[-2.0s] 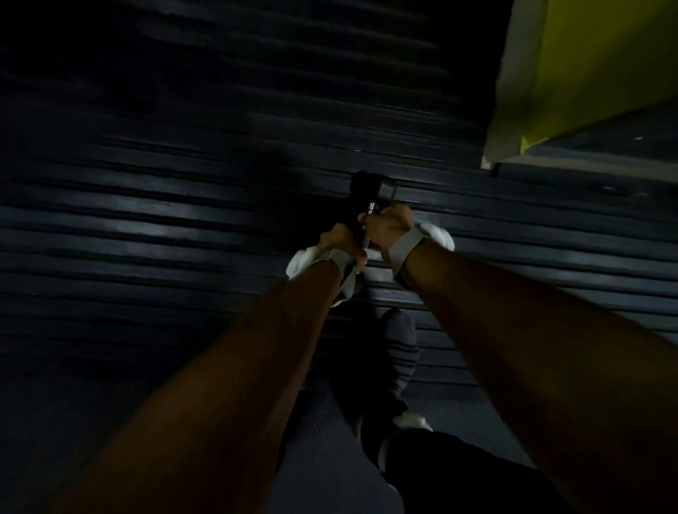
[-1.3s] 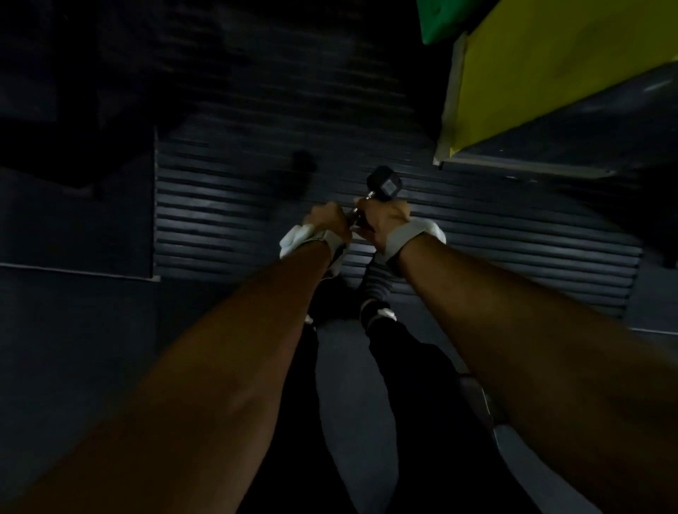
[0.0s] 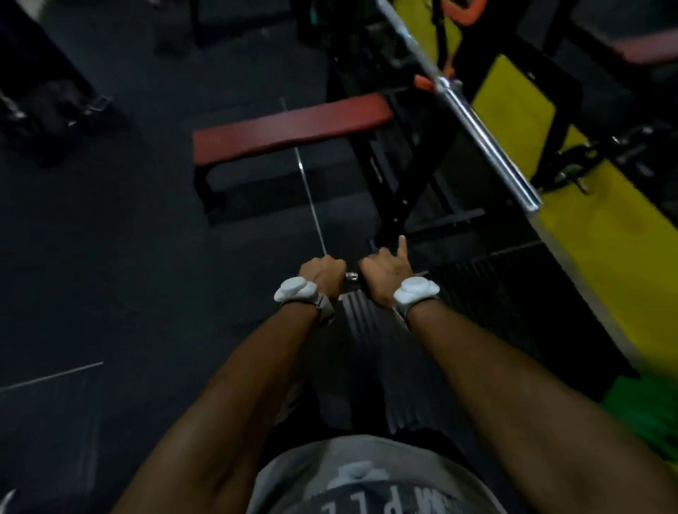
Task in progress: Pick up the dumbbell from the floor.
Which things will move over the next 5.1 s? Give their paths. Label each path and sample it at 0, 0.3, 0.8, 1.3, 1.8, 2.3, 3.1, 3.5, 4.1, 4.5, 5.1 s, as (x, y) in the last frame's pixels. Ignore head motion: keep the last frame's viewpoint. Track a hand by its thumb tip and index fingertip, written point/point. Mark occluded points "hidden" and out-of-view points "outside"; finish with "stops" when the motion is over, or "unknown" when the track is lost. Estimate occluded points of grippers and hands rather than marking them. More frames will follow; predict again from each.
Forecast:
small black hex dumbbell with chrome handle: (352, 277) (250, 245) (128, 218) (65, 179) (24, 144) outside outside outside outside outside outside
left hand: (334, 280)/(333, 275) (231, 241)/(233, 243) (107, 220)/(115, 222) (45, 181)/(52, 184) (5, 146)/(13, 150) outside outside outside outside outside outside
right hand: (367, 281)/(365, 277) (267, 247)/(266, 241) (147, 223)/(142, 220) (83, 176)/(75, 175) (41, 141)/(40, 145) outside outside outside outside outside outside

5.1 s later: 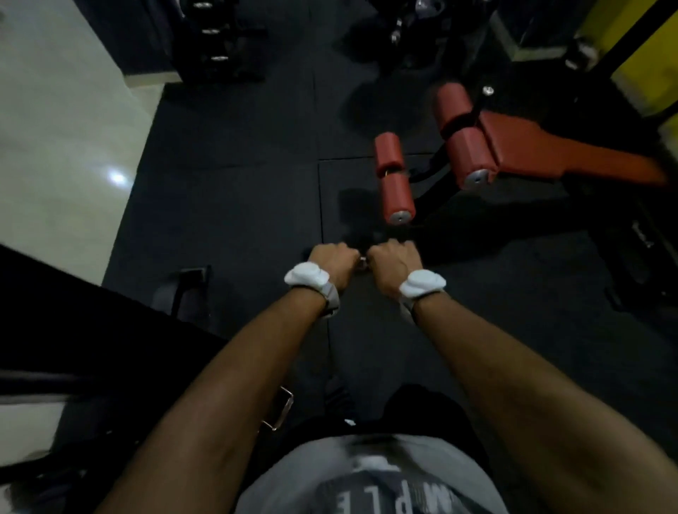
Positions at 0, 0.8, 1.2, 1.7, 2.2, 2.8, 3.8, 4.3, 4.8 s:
small black hex dumbbell with chrome handle: (362, 263) (313, 97) (276, 36) outside outside outside outside outside outside
left hand: (351, 261)/(349, 262) (302, 94)/(303, 98) (265, 32)/(268, 39) outside outside outside outside outside outside
right hand: (373, 265)/(371, 265) (323, 96)/(320, 98) (286, 35)/(284, 39) outside outside outside outside outside outside

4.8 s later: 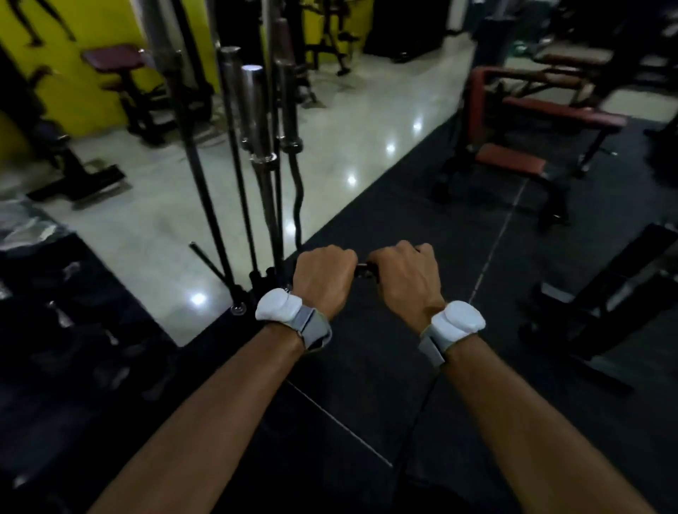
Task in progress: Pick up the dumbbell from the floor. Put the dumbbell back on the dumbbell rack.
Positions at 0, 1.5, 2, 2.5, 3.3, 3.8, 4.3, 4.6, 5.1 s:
small black hex dumbbell with chrome handle: (363, 270) (204, 203) (131, 193) (28, 196) outside outside outside outside outside
left hand: (337, 269)/(339, 267) (181, 205)/(187, 206) (120, 192)/(117, 200) (20, 190)/(15, 203) outside outside outside outside outside
right hand: (383, 267)/(374, 267) (225, 198)/(213, 201) (144, 190)/(137, 194) (55, 198)/(29, 196) outside outside outside outside outside

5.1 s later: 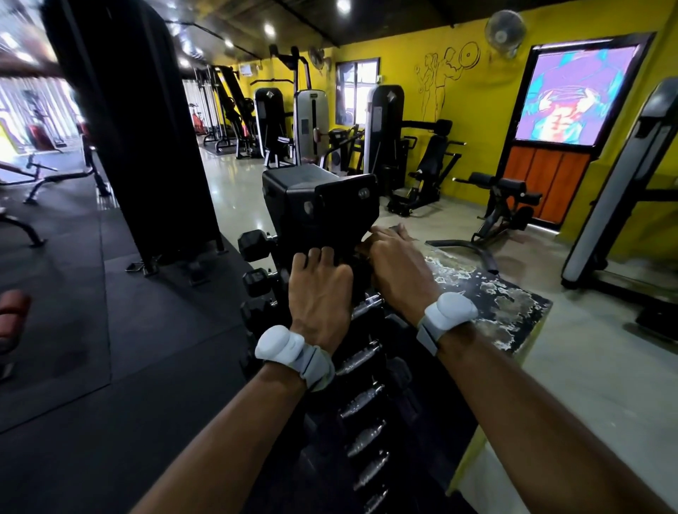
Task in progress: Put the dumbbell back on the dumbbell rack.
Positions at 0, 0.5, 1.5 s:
small black hex dumbbell with chrome handle: (358, 258) (356, 258) (316, 269)
left hand: (341, 284)/(339, 283) (343, 276)/(343, 272) (315, 304)/(327, 286)
right hand: (374, 258)/(359, 253) (367, 262)/(356, 250) (341, 294)/(336, 274)

